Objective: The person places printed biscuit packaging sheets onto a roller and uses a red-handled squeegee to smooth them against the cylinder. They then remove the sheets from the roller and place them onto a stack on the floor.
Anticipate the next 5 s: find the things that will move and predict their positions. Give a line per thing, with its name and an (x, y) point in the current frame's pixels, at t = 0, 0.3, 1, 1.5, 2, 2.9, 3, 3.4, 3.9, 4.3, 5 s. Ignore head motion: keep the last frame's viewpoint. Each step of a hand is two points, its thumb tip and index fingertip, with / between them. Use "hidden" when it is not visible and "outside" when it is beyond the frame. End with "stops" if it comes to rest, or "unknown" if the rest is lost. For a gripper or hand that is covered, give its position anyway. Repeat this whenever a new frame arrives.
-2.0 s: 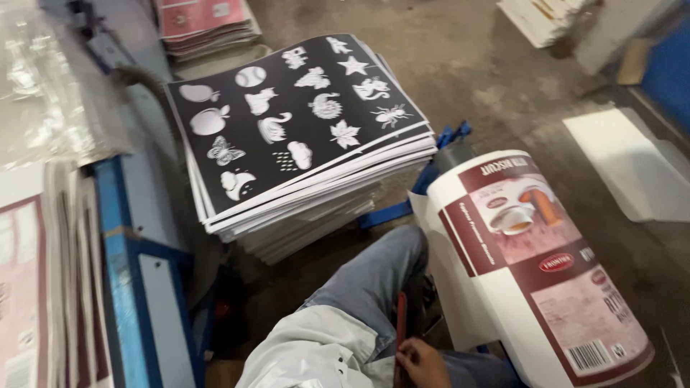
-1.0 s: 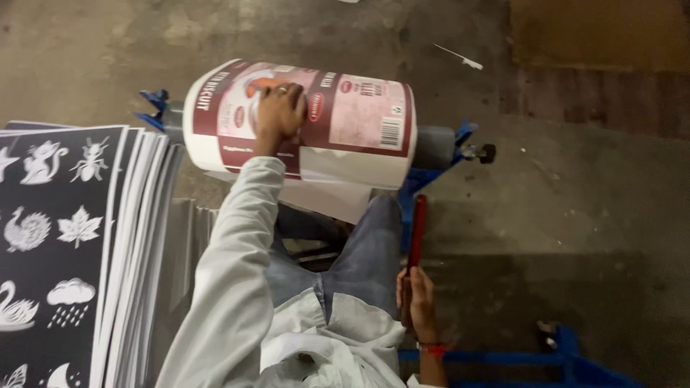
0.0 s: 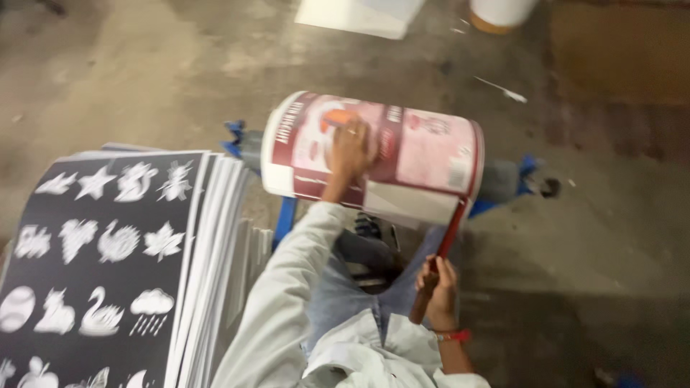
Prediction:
red-handled flat tool: (440, 261) (427, 255) (455, 209) (363, 224) (433, 211) (378, 220) (356, 225) (455, 210) (463, 209) (466, 215) (454, 246)
bunch of printed biscuit packaging sheets: (373, 154) (379, 152) (361, 161) (367, 151) (360, 151) (361, 142) (362, 143) (353, 150) (347, 151) (371, 151) (362, 149)
grey roller wound with printed sheets: (373, 160) (376, 159) (362, 164) (368, 154) (363, 159) (366, 153) (366, 154) (351, 167) stops
left hand: (375, 140)/(365, 125) (370, 184)/(360, 163) (363, 125)/(356, 120) (367, 179)/(359, 133) (346, 112)/(351, 110) (355, 190)/(343, 137) (355, 191)/(345, 136) (344, 199)/(338, 132) (345, 198)/(333, 134) (349, 198)/(345, 130) (356, 185)/(350, 140)
right hand: (440, 259)/(429, 261) (428, 253)/(417, 256) (453, 203)/(449, 203) (364, 206)/(363, 208) (432, 204)/(428, 207) (382, 202)/(382, 196) (354, 208)/(351, 209) (456, 212)/(458, 210) (462, 208)/(463, 204) (467, 219)/(470, 219) (454, 244)/(452, 248)

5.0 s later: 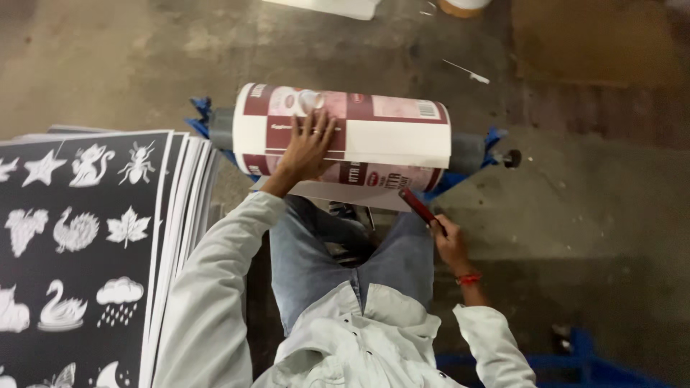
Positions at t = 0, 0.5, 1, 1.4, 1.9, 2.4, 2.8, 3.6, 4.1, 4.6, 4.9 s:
red-handled flat tool: (433, 222) (448, 229) (439, 199) (367, 208) (399, 194) (435, 188) (395, 194) (421, 201) (443, 185) (377, 196) (392, 196)
bunch of printed biscuit packaging sheets: (343, 127) (345, 115) (343, 121) (347, 123) (349, 104) (348, 109) (345, 120) (347, 106) (342, 114) (344, 114) (340, 99)
grey roller wound with printed sheets: (343, 142) (354, 138) (357, 130) (360, 133) (359, 143) (363, 131) (358, 133) (359, 142) (356, 135) (358, 131) (359, 142)
left hand: (339, 163)/(333, 117) (328, 99)/(333, 86) (319, 138)/(323, 109) (333, 147)/(340, 114) (321, 95)/(329, 83) (325, 118)/(327, 92) (335, 150)/(328, 111) (329, 106)/(327, 90) (321, 131)/(319, 102) (327, 143)/(323, 110) (319, 91)/(317, 85)
right hand: (433, 220)/(431, 224) (450, 226)/(442, 229) (437, 195)/(434, 195) (367, 189)/(371, 183) (395, 190)/(394, 195) (433, 183)/(431, 188) (399, 174)/(398, 177) (419, 197)/(416, 200) (439, 180)/(437, 185) (366, 186)/(364, 187) (384, 194)/(383, 193)

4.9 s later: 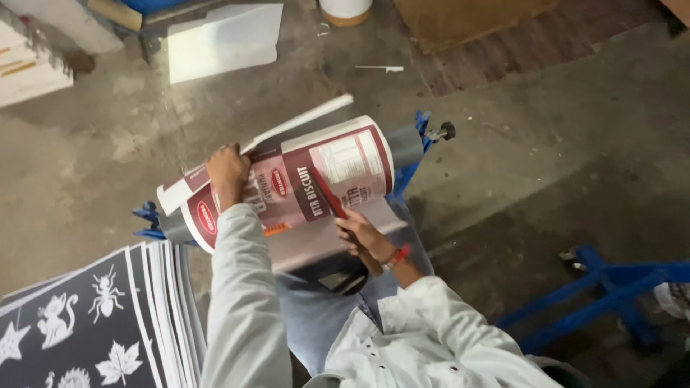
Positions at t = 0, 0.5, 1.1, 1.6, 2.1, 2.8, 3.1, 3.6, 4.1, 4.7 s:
red-handled flat tool: (345, 218) (385, 192) (326, 228) (366, 211) (375, 184) (343, 217) (368, 216) (370, 184) (311, 222) (384, 213)
bunch of printed biscuit packaging sheets: (262, 151) (263, 165) (265, 169) (264, 166) (260, 174) (261, 163) (259, 165) (264, 168) (264, 162) (259, 165)
left hand: (238, 153)/(235, 149) (257, 194)/(240, 169) (274, 207)/(248, 178) (248, 177)/(237, 160) (255, 205)/(241, 177) (242, 168)/(236, 156) (251, 193)/(240, 168) (257, 192)/(244, 167) (251, 186)/(239, 163) (257, 193)/(240, 171)
right hand: (337, 220)/(336, 219) (380, 190)/(380, 194) (311, 222)/(313, 226) (360, 209)/(361, 214) (368, 179)/(369, 183) (336, 214)/(336, 217) (363, 213)/(363, 219) (364, 176)/(363, 178) (301, 214)/(305, 218) (379, 208)/(379, 215)

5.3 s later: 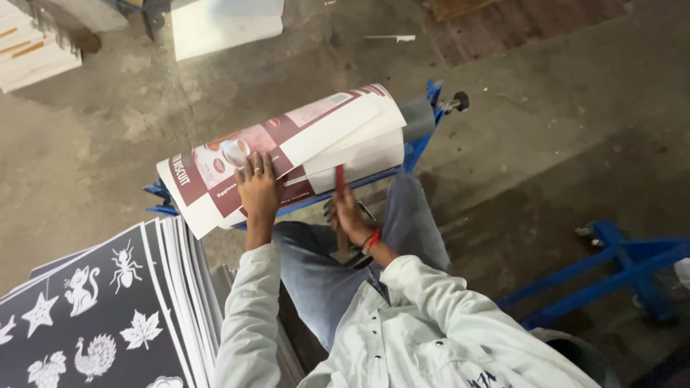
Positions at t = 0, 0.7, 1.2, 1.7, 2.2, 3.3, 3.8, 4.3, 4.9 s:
red-handled flat tool: (342, 208) (367, 182) (393, 156) (348, 204) (384, 191) (344, 205) (391, 186) (330, 217) (342, 196)
bunch of printed biscuit packaging sheets: (280, 145) (274, 136) (268, 148) (274, 150) (271, 147) (266, 154) (270, 141) (270, 159) (265, 145)
left hand: (280, 178)/(263, 153) (256, 143)/(248, 136) (269, 181)/(254, 159) (265, 173)/(251, 157) (260, 153)/(246, 138) (259, 178)/(241, 156) (268, 160)/(248, 140) (270, 197)/(256, 170) (247, 150)/(236, 141)
right hand: (334, 190)/(333, 187) (361, 182)/(358, 181) (386, 155)/(386, 159) (336, 191)/(340, 198) (378, 187)/(379, 192) (330, 196)/(332, 200) (385, 185)/(387, 188) (321, 204)/(319, 192) (335, 198)/(332, 194)

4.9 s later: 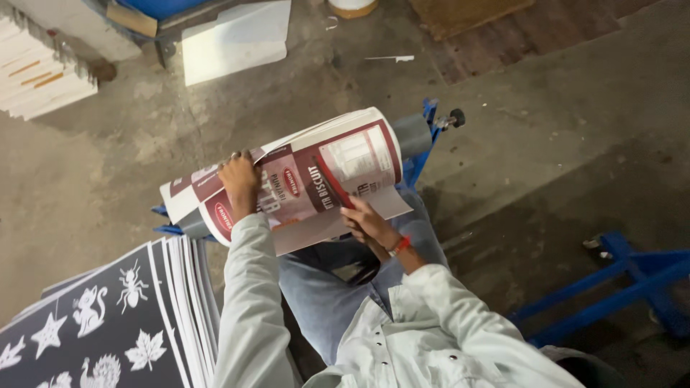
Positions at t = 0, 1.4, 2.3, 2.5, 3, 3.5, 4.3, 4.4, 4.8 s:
red-handled flat tool: (350, 208) (359, 212) (360, 321) stops
bunch of printed biscuit packaging sheets: (274, 160) (278, 165) (282, 207) (296, 215) (311, 212) (329, 205) (308, 182) (313, 193) (325, 154)
grey roller wound with printed sheets: (298, 181) (298, 181) (411, 144) stops
left hand: (257, 165)/(245, 157) (277, 203)/(263, 182) (298, 265)/(288, 245) (316, 297)/(306, 273) (219, 264)/(186, 276) (218, 212)/(187, 216) (190, 241)/(207, 233) (187, 241)/(204, 232) (158, 234)/(165, 227)
right hand: (343, 210)/(340, 206) (343, 208)/(344, 209) (426, 155)/(409, 165) (403, 169)/(396, 162) (402, 187)/(396, 172) (392, 170)/(388, 165) (373, 145)/(366, 126) (382, 148)/(376, 128) (416, 159)/(420, 150)

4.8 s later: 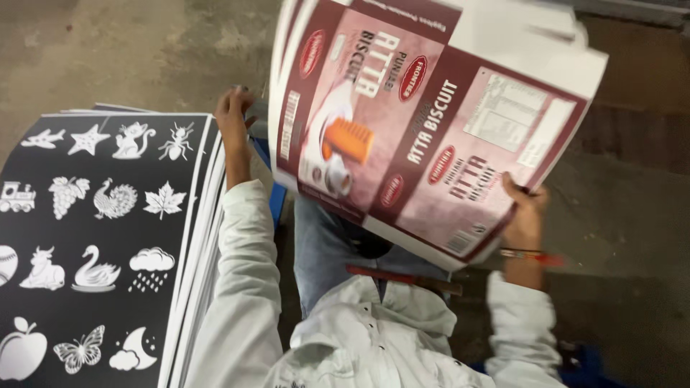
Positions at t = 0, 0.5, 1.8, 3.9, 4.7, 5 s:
bunch of printed biscuit packaging sheets: (426, 127) (403, 152) (356, 188) (474, 63) (421, 143) (410, 150)
left hand: (239, 105)/(247, 103) (336, 200)/(347, 197) (262, 167)/(270, 167) (396, 203)/(390, 189) (393, 203)/(393, 199) (381, 223)/(379, 216)
right hand: (507, 180)/(514, 174) (462, 187)/(460, 180) (466, 150)/(477, 153) (593, 117)/(601, 106) (392, 156)/(381, 121) (399, 113)/(392, 78)

